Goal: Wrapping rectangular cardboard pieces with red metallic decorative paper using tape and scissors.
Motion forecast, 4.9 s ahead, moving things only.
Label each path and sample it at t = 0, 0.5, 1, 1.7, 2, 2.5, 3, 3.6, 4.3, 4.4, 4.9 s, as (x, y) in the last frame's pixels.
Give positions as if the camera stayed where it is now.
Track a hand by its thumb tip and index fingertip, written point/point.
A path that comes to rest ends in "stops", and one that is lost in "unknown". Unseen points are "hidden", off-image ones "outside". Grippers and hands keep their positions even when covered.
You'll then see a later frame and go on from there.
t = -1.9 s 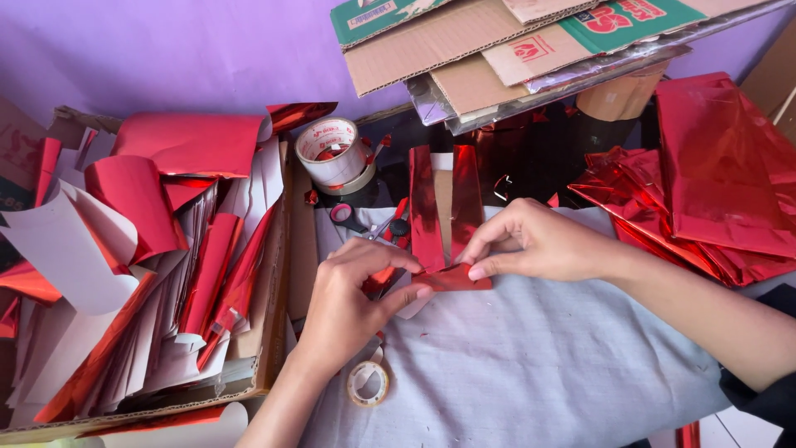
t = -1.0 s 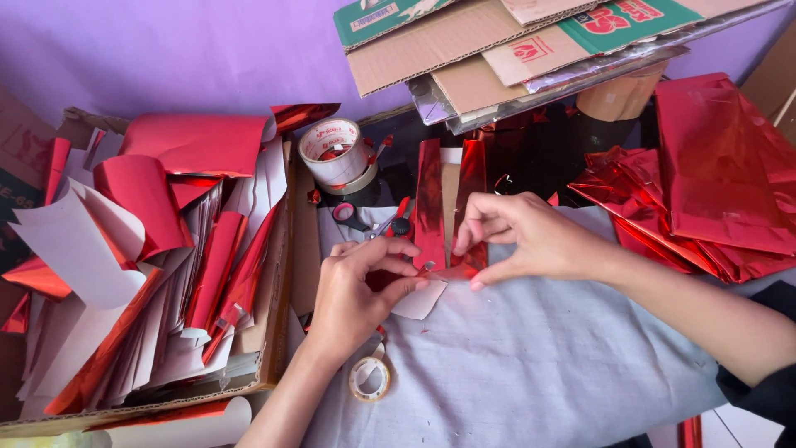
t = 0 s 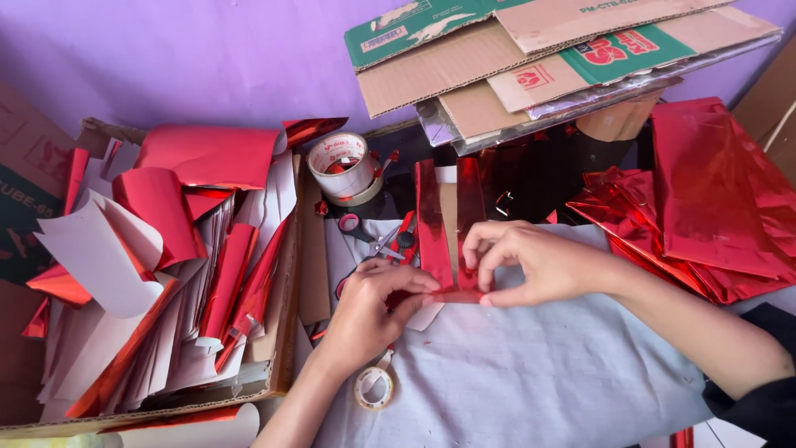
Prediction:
cardboard piece wrapped in red foil paper: (451, 231) (453, 230) (457, 222) (460, 220) (454, 224) (450, 230) (451, 229) (456, 229) (465, 240) (466, 241) (471, 237)
left hand: (427, 305)/(433, 292) (429, 295)/(435, 275) (427, 288)/(432, 275) (422, 287)/(418, 269) (434, 294)/(436, 286) (440, 300)/(438, 283) (441, 295)/(437, 291) (447, 300)/(447, 285) (467, 355)/(474, 338) (467, 345)/(475, 334) (482, 344)/(485, 297)
right hand: (488, 303)/(493, 299) (482, 291)/(482, 284) (477, 282)/(478, 267) (478, 278)/(470, 257) (478, 280)/(467, 265) (485, 304)/(487, 281) (482, 291)/(472, 285) (485, 299)/(477, 277) (548, 355)/(523, 336) (551, 351)/(532, 332) (555, 349)/(533, 329)

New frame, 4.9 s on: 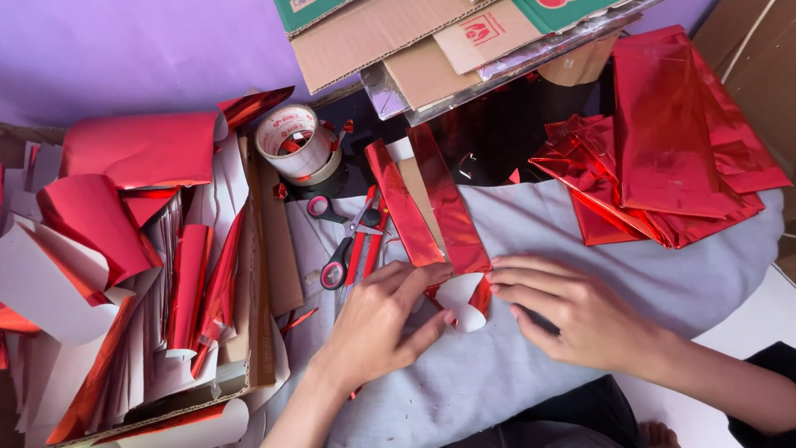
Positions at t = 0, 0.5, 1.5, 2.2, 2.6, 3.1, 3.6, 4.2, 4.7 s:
left hand: (446, 318)/(446, 272) (417, 305)/(437, 269) (423, 307)/(432, 276) (455, 338)/(444, 276) (451, 355)/(446, 281) (441, 309)/(436, 303) (439, 304)/(439, 295) (434, 282)/(437, 269) (434, 285)/(431, 257)
right hand: (516, 311)/(495, 295) (522, 337)/(479, 316) (509, 356)/(475, 329) (491, 339)/(474, 331) (473, 331)/(478, 329) (470, 324)/(477, 321) (467, 283)/(464, 281) (488, 282)/(484, 269) (484, 281)/(484, 267)

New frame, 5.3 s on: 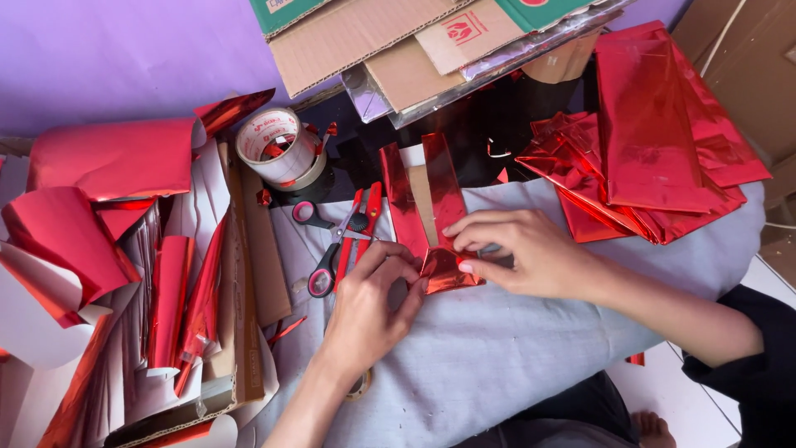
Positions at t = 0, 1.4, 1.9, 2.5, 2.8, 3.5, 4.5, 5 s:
left hand: (420, 285)/(416, 284) (410, 285)/(413, 273) (404, 290)/(404, 282) (394, 324)/(397, 310) (416, 315)/(428, 274) (446, 318)/(448, 251) (367, 424)/(354, 387) (347, 383)/(344, 372)
right hand: (469, 267)/(461, 253) (474, 284)/(451, 277) (459, 271)/(448, 260) (460, 271)/(425, 246) (465, 271)/(427, 246) (469, 269)/(431, 231) (470, 268)/(472, 262) (474, 242)/(468, 243)

